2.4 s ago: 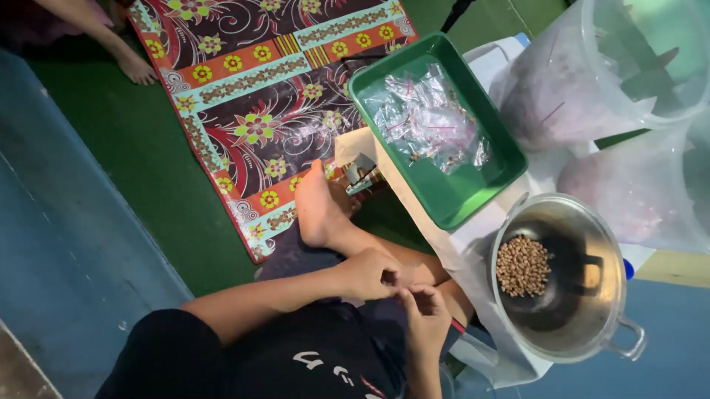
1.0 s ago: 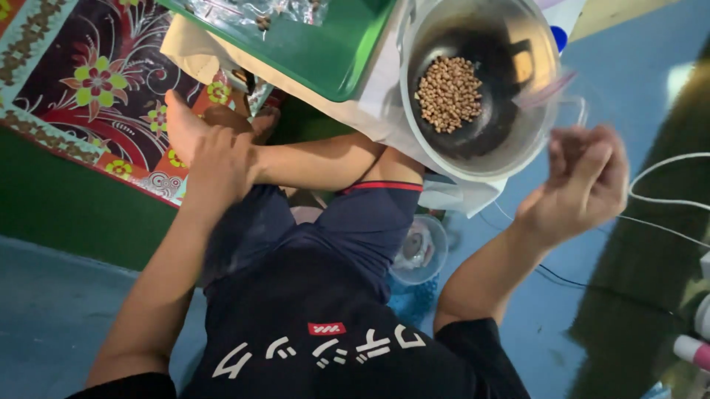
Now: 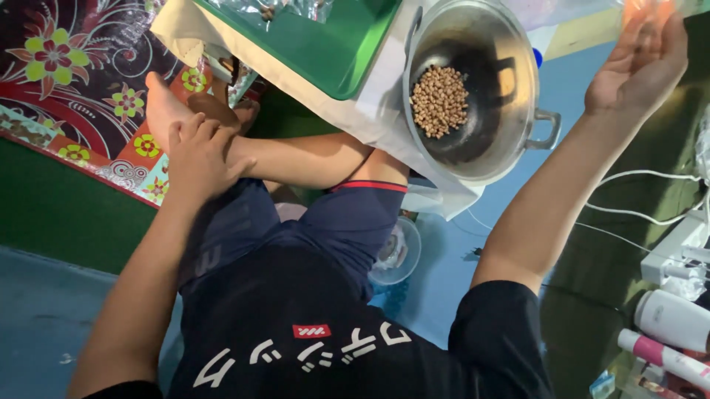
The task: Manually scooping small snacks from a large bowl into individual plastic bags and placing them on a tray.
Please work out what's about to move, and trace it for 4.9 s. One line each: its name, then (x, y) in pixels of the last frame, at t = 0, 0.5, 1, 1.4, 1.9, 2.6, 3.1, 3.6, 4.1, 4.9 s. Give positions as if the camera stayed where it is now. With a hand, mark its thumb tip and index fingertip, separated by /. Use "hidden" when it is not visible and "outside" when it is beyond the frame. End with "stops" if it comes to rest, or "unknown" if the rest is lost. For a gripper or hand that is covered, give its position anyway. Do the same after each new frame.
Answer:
small clear zip bag: hidden hidden hidden outside (341, 109) (345, 222) (329, 214) (338, 208) (507, 110) (591, 14)
left hand: (249, 160)/(233, 126) (246, 81)/(233, 66) outside outside (320, 118)/(319, 115) (338, 236)/(338, 233) (323, 218)/(319, 217) (323, 211)/(322, 202) (263, 157)/(246, 129) (255, 156)/(241, 150)
right hand: (681, 27)/(663, 8) (360, 212)/(370, 182) (401, 173)/(415, 166) (397, 177)/(402, 174) (402, 171)/(414, 170) (348, 214)/(349, 209) (340, 220)/(345, 220) (359, 205)/(354, 193) (538, 130)/(543, 119) (628, 40)/(620, 46)

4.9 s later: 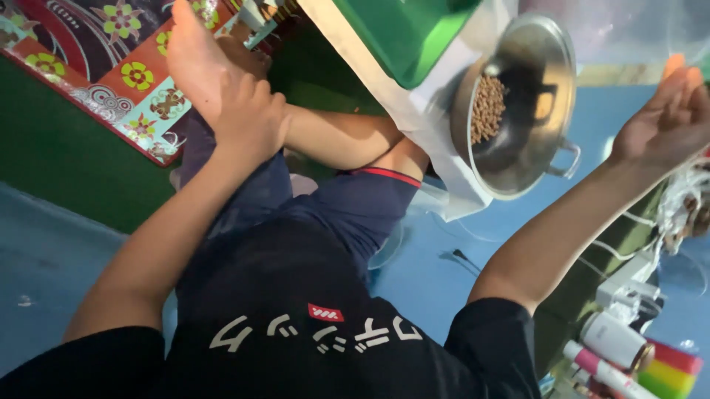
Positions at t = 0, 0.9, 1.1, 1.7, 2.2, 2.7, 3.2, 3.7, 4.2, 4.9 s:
small clear zip bag: hidden outside (428, 6) (344, 161) (343, 177) (351, 183) (350, 168) (624, 176) (592, 110) hidden
left hand: (285, 113)/(272, 102) (285, 122)/(274, 104) (292, 124)/(290, 107) (330, 160)/(330, 159) (335, 158)/(337, 154) (349, 174)/(349, 175) (345, 171)/(346, 167) (306, 111)/(286, 69) (301, 118)/(287, 96) (306, 127)/(292, 101)
right hand: (701, 97)/(690, 101) outside/(424, 8) (462, 41)/(442, 44) (359, 165)/(354, 159) (358, 172)/(365, 171) (372, 182)/(371, 180) (373, 177)/(369, 149) (656, 224)/(662, 224) (629, 124)/(649, 114) (490, 59)/(528, 6)

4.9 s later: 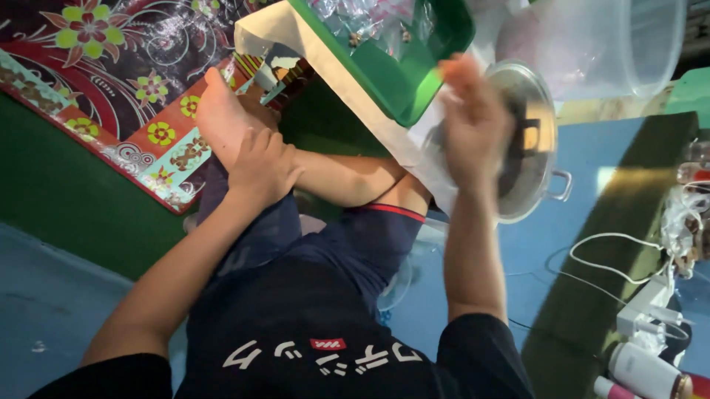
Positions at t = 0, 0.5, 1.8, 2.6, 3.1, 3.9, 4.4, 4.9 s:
small clear zip bag: hidden (390, 48) (312, 199) (320, 198) (330, 189) (553, 136) (651, 111) hidden
left hand: (300, 168)/(287, 148) (294, 175)/(284, 154) (299, 191)/(309, 184) (316, 196)/(321, 191) (327, 191)/(326, 185) (279, 153)/(274, 131) (280, 149)/(273, 135) (282, 165)/(273, 144)
right hand: (443, 100)/(464, 60) (390, 64)/(393, 67) (327, 196)/(331, 197) (326, 207)/(332, 207) (345, 200)/(335, 176) (578, 169)/(591, 157) (651, 129)/(655, 129) (481, 95)/(493, 71)

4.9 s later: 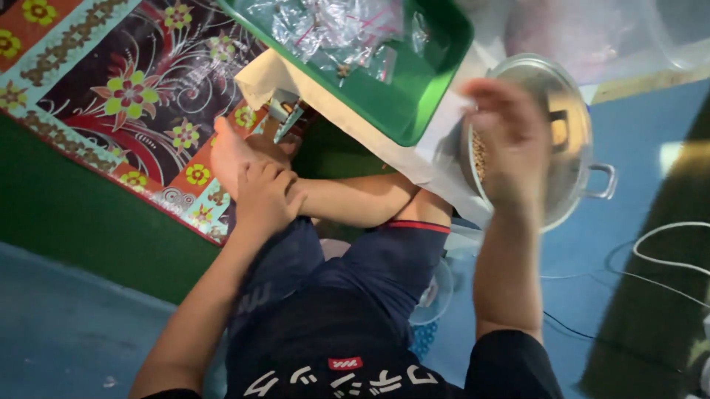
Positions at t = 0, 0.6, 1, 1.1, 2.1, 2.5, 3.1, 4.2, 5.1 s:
small clear zip bag: hidden (375, 99) (329, 252) (320, 250) (350, 237) (339, 240) (339, 238) (517, 203) hidden
left hand: (304, 195)/(293, 177) (305, 201)/(297, 186) (306, 262)/(305, 202) (312, 274)/(323, 230) (354, 228)/(352, 225) (340, 236)/(338, 230) (335, 229)/(320, 235) (283, 196)/(289, 172) (282, 178)/(279, 169)
right hand: (476, 111)/(487, 82) (389, 111)/(392, 119) (342, 254)/(342, 252) (331, 253)/(333, 253) (347, 241)/(349, 238) (337, 243)/(348, 231) (356, 239)/(360, 234) (564, 231)/(563, 225) unknown

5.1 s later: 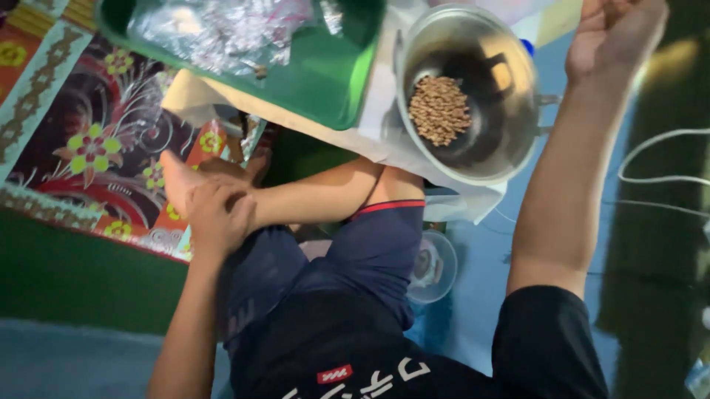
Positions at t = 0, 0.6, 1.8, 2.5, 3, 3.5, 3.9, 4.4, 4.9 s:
small clear zip bag: hidden hidden (253, 36) (308, 237) (323, 230) (327, 242) (318, 227) (318, 229) (346, 240)
left hand: (250, 199)/(245, 191) (238, 106)/(227, 97) (245, 27)/(243, 22) (297, 224)/(297, 220) (303, 229)/(303, 226) (331, 247)/(326, 248) (325, 236)/(316, 244) (311, 232)/(308, 222) (318, 250)/(313, 236)

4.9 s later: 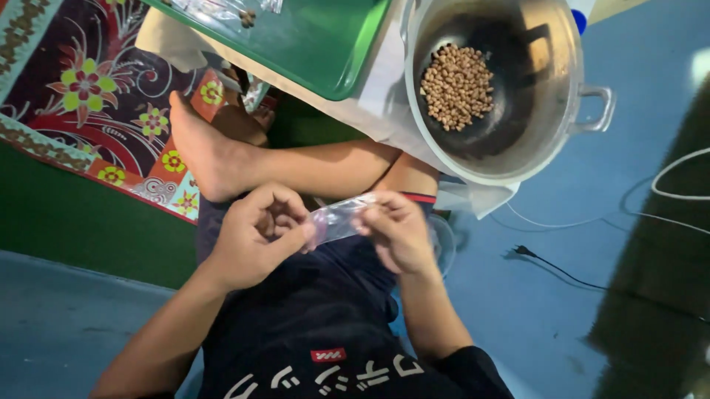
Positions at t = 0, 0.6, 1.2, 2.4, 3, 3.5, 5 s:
small clear zip bag: (339, 219) (490, 98) hidden hidden hidden hidden hidden
small clear zip bag: hidden hidden hidden (284, 48) (307, 224) (315, 197) (310, 203)
left hand: (307, 227)/(303, 212) (259, 165)/(246, 147) (261, 166)/(247, 148) (303, 175)/(289, 164) (282, 241)/(283, 227) (287, 205)/(290, 196) (294, 208)/(295, 200)
right hand: (371, 210)/(375, 201) (523, 92)/(529, 75) outside (284, 79)/(296, 62) (319, 207)/(312, 203) (338, 195)/(337, 185) (325, 201)/(323, 171)

